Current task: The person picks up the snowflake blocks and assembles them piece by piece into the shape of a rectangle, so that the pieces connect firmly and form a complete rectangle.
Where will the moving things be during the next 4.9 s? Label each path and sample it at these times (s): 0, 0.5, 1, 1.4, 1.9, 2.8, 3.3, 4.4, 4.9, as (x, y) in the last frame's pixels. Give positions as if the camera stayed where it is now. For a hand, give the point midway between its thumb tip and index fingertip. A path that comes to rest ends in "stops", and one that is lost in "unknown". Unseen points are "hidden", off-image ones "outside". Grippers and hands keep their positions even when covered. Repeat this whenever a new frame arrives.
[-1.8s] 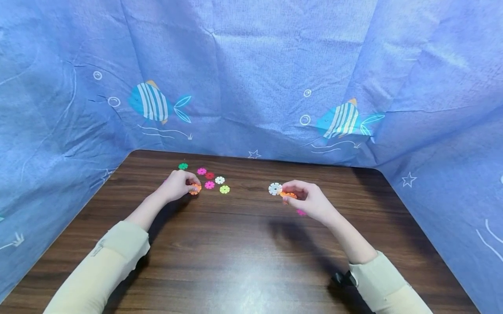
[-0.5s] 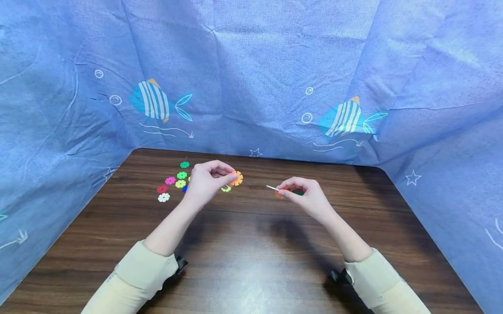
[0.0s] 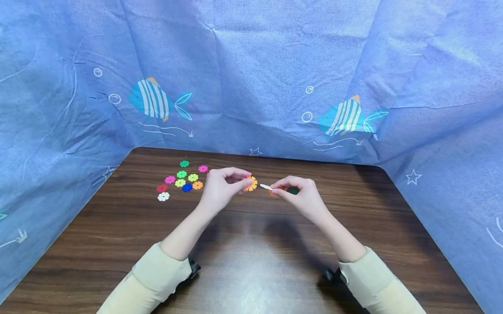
multicolored snowflake block chain: (275, 190) (274, 194) (274, 197) (274, 197) (288, 197) (298, 199) (297, 201) (298, 202) (294, 204)
light orange snowflake block: (250, 183) (254, 186) (256, 190) (257, 189) (270, 183) (280, 185) (279, 185) stops
orange snowflake block: (197, 185) (197, 185) (197, 185) (197, 185) (197, 185) (197, 185) (198, 185) (199, 182) (213, 172)
left hand: (251, 179) (256, 182) (258, 185) (259, 185) (235, 173) (198, 182) (197, 185) (199, 181) (212, 169)
right hand: (272, 191) (270, 193) (270, 197) (270, 196) (285, 191) (293, 190) (290, 191) (290, 192) (280, 192)

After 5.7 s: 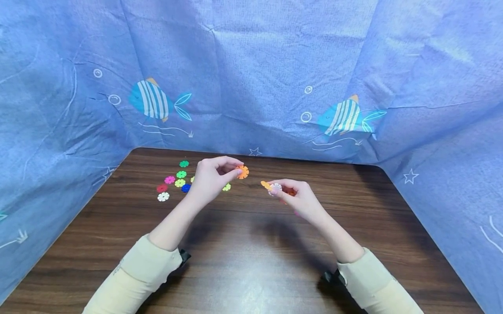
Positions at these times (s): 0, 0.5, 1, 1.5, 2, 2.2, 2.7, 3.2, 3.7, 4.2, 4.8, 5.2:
multicolored snowflake block chain: (283, 190) (284, 191) (284, 191) (281, 194) (280, 218) (281, 218) (290, 211) (296, 212) (296, 211) (293, 211) (289, 214) (288, 215)
light orange snowflake block: (266, 185) (266, 185) (267, 187) (266, 191) (264, 196) (266, 196) (286, 183) (293, 185) (295, 184) (294, 184) (291, 189) (290, 190)
orange snowflake block: (243, 172) (257, 180) (258, 182) (259, 187) (259, 188) (261, 187) (283, 173) (290, 174) (292, 174) (292, 174) (290, 180) (290, 182)
left hand: (243, 169) (256, 176) (258, 179) (260, 184) (261, 184) (260, 181) (225, 169) (199, 176) (168, 193) (160, 199) stops
right hand: (270, 189) (269, 190) (270, 191) (268, 196) (267, 202) (269, 201) (286, 187) (295, 183) (297, 182) (295, 180) (292, 185) (293, 186)

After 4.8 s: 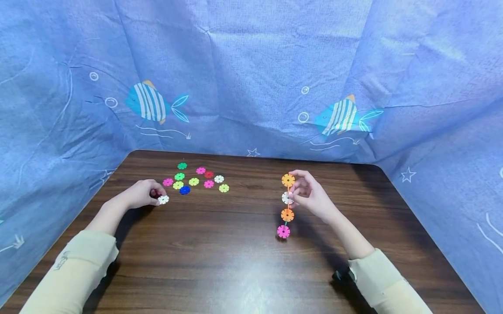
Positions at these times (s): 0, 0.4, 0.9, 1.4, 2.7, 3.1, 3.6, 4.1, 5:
multicolored snowflake block chain: (287, 215) (287, 215) (282, 215) (280, 214) (277, 211) (273, 205) (273, 197) (270, 196) (271, 204)
light orange snowflake block: (288, 189) (288, 191) (288, 192) (286, 190) (279, 187) (275, 186) stops
orange snowflake block: (288, 181) (288, 182) (289, 183) (287, 181) (278, 179) stops
white snowflake block: (163, 200) (161, 199) (168, 188) (189, 179) (256, 179) (260, 179) (261, 181) (261, 184) (266, 185)
left hand: (161, 201) (160, 201) (165, 187) (187, 176) (254, 174) (259, 175) (260, 176) (261, 180) (259, 181)
right hand: (290, 186) (290, 186) (291, 185) (290, 182) (280, 179) (277, 179) (276, 181) stops

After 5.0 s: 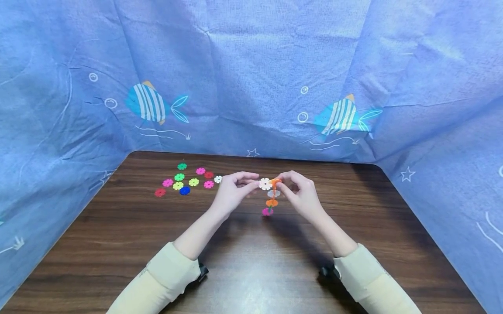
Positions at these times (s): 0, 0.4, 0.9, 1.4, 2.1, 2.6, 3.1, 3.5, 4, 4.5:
multicolored snowflake block chain: (271, 203) (276, 206) (279, 208) (279, 209) (278, 210) (278, 212) (278, 211) (276, 210) stops
blue snowflake block: (185, 190) (185, 190) (185, 190) (185, 190) (185, 190) (185, 189) (195, 187) (210, 184) (230, 181) (245, 182)
left hand: (258, 181) (241, 178) (210, 182) (185, 188) (184, 190) (184, 191) (195, 187) (211, 182) (229, 179) (243, 181)

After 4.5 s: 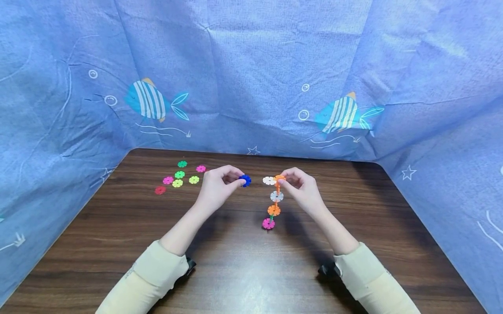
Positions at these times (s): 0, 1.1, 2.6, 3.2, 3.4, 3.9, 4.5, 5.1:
multicolored snowflake block chain: (273, 210) (269, 212) (278, 212) (284, 213) stops
light orange snowflake block: (278, 188) (276, 190) (285, 190) (290, 191) stops
orange snowflake block: (280, 178) (277, 181) (287, 180) (292, 181) stops
white snowflake block: (269, 181) (268, 183) (278, 183) (283, 184) stops
blue snowflake block: (245, 181) (259, 181) (267, 182) (272, 183) stops
left hand: (244, 179) (258, 178) (218, 174) (182, 179) (173, 182) (162, 187) (160, 190) (168, 196)
right hand: (280, 181) (275, 185) (284, 183) (290, 184) stops

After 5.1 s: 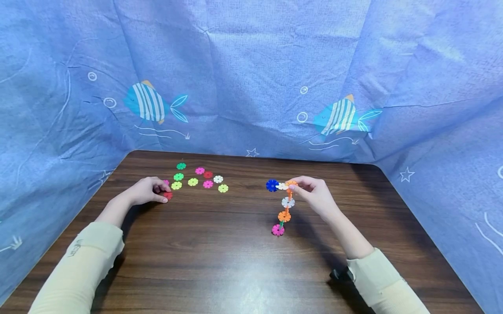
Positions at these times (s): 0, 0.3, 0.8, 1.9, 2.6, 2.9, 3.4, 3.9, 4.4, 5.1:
multicolored snowflake block chain: (284, 216) (283, 215) (284, 215) (280, 213) (277, 211) (274, 208) (278, 201) (279, 209) (276, 206) (273, 208)
light orange snowflake block: (291, 194) (290, 192) (291, 192) (286, 192) (282, 192) (279, 191) hidden hidden hidden hidden
orange snowflake block: (292, 183) (292, 183) (292, 183) (287, 182) (283, 183) (280, 183) (279, 185) (281, 186) (286, 189) (286, 190)
white snowflake block: (282, 186) (282, 186) (283, 185) (277, 185) (273, 186) (270, 186) (269, 188) (270, 188) hidden hidden
blue snowflake block: (272, 186) (272, 185) (273, 184) (267, 185) (263, 185) (259, 186) (259, 188) stops
red snowflake block: (167, 195) (167, 193) (171, 188) (202, 172) (238, 180) (245, 184) (249, 187) (252, 188) (255, 189) (256, 189)
left hand: (166, 198) (166, 197) (172, 189) (204, 171) (238, 177) (244, 181) (250, 184) (253, 184) stops
right hand: (289, 186) (289, 186) (290, 186) (284, 185) (280, 186) (277, 187) (274, 187) (270, 187) stops

